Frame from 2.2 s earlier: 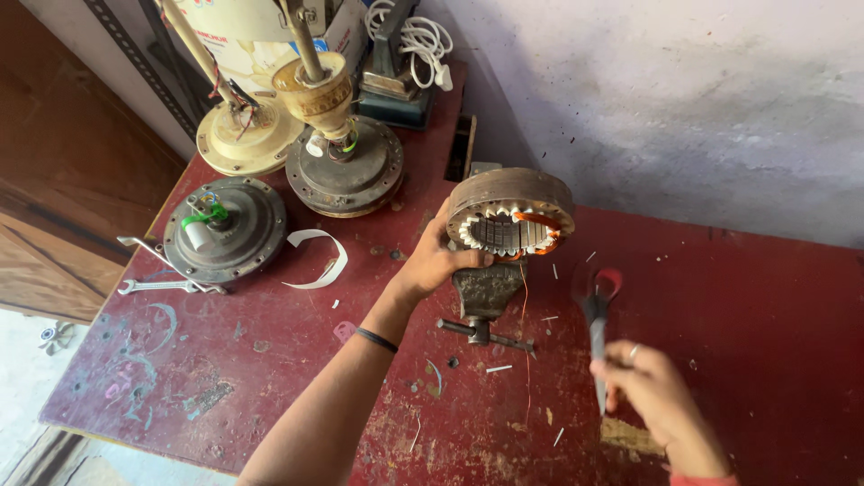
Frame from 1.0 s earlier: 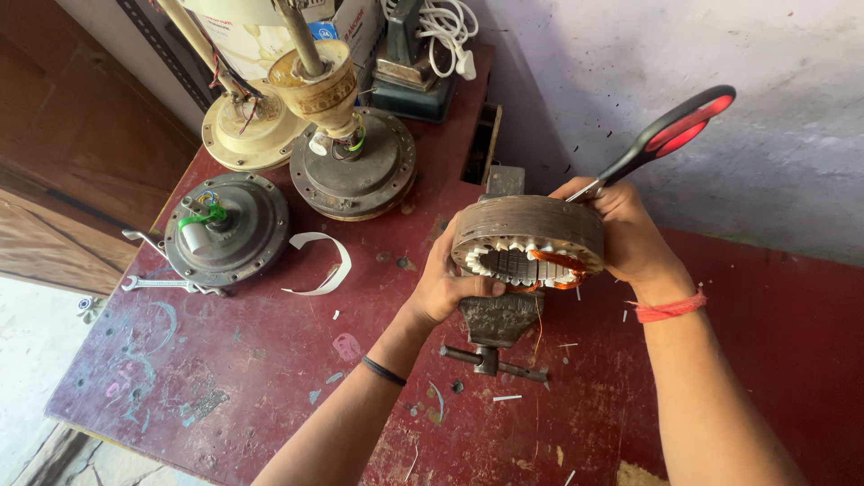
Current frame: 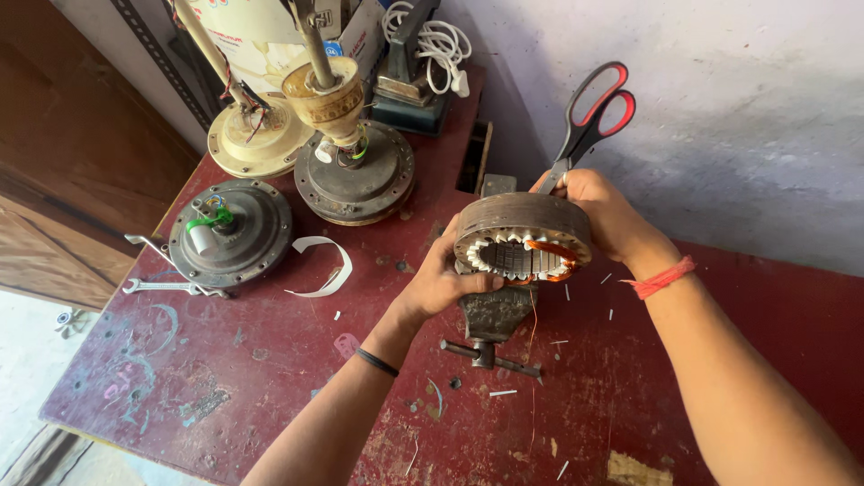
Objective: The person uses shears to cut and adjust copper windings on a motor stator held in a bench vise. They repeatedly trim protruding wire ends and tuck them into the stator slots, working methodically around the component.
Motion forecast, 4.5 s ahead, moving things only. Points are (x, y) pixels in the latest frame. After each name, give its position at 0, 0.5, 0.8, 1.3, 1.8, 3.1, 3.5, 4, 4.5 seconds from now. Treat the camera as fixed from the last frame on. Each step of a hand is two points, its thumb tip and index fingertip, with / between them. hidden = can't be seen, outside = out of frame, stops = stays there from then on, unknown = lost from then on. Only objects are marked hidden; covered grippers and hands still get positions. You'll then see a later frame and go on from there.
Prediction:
red and black scissors: (568, 155) (555, 146) (527, 150) (560, 159) (645, 341) (625, 445) stops
thin copper wire strand: (532, 337) (532, 337) (532, 337) (532, 337) (532, 337) (532, 337) (532, 337) (534, 281) (528, 327)
right hand: (542, 205)/(532, 204) (546, 196)/(540, 204) (524, 199)/(526, 208) (546, 200)/(542, 211) (628, 365)/(623, 370) (527, 285)/(554, 223) (521, 287)/(563, 249) (530, 287)/(537, 283) outside/(542, 474)

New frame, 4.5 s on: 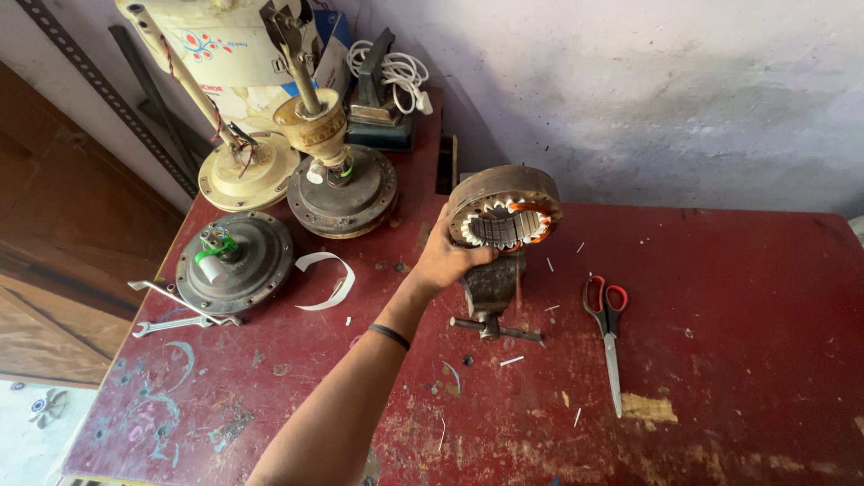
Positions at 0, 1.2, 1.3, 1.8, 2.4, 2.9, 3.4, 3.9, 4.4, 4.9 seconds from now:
thin copper wire strand: (521, 304) (514, 305) (514, 305) (514, 305) (519, 281) (523, 345) (521, 353) (527, 345) (530, 270) (520, 253)
left hand: (494, 254)/(479, 198) (491, 247)/(483, 203) (491, 247)/(486, 205) (493, 251)/(487, 198) (493, 249)/(488, 204) (491, 248)/(490, 208) (487, 290)/(479, 261) (519, 304)/(530, 282) (489, 268)/(478, 245) (495, 265)/(492, 253)
right hand: (566, 436)/(557, 430) (548, 267)/(589, 205) (525, 246)/(551, 181) (516, 246)/(524, 195) (513, 288)/(523, 281) (528, 454)/(529, 456) (536, 458)/(533, 460) (555, 424)/(548, 431) (574, 257)/(581, 271) (563, 259)/(567, 280)

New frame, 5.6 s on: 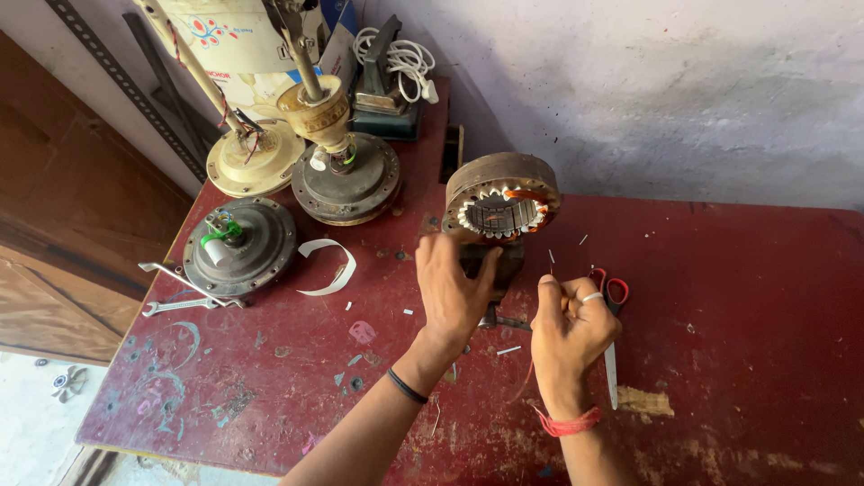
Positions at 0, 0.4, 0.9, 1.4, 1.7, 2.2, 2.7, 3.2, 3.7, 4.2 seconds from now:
thin copper wire strand: (517, 243) (519, 244) (516, 242) (516, 239) (520, 237) (509, 239) (519, 241) (516, 243) (505, 289) (518, 318)
left hand: (496, 249)/(474, 236) (498, 249)/(490, 233) (498, 240)/(489, 226) (508, 237)/(488, 226) (502, 238)/(484, 227) (500, 246)/(489, 226) (498, 241)/(439, 218) (492, 243)/(457, 191) (491, 246)/(494, 195) (497, 241)/(492, 190)
right hand: (549, 275)/(545, 302) (548, 273)/(546, 305) (530, 282)/(528, 302) (534, 283)/(527, 302) (540, 278)/(536, 298) (515, 247)/(525, 237) (528, 233)/(527, 219) (518, 241)/(521, 220) (503, 241)/(508, 214) (515, 247)/(524, 246)

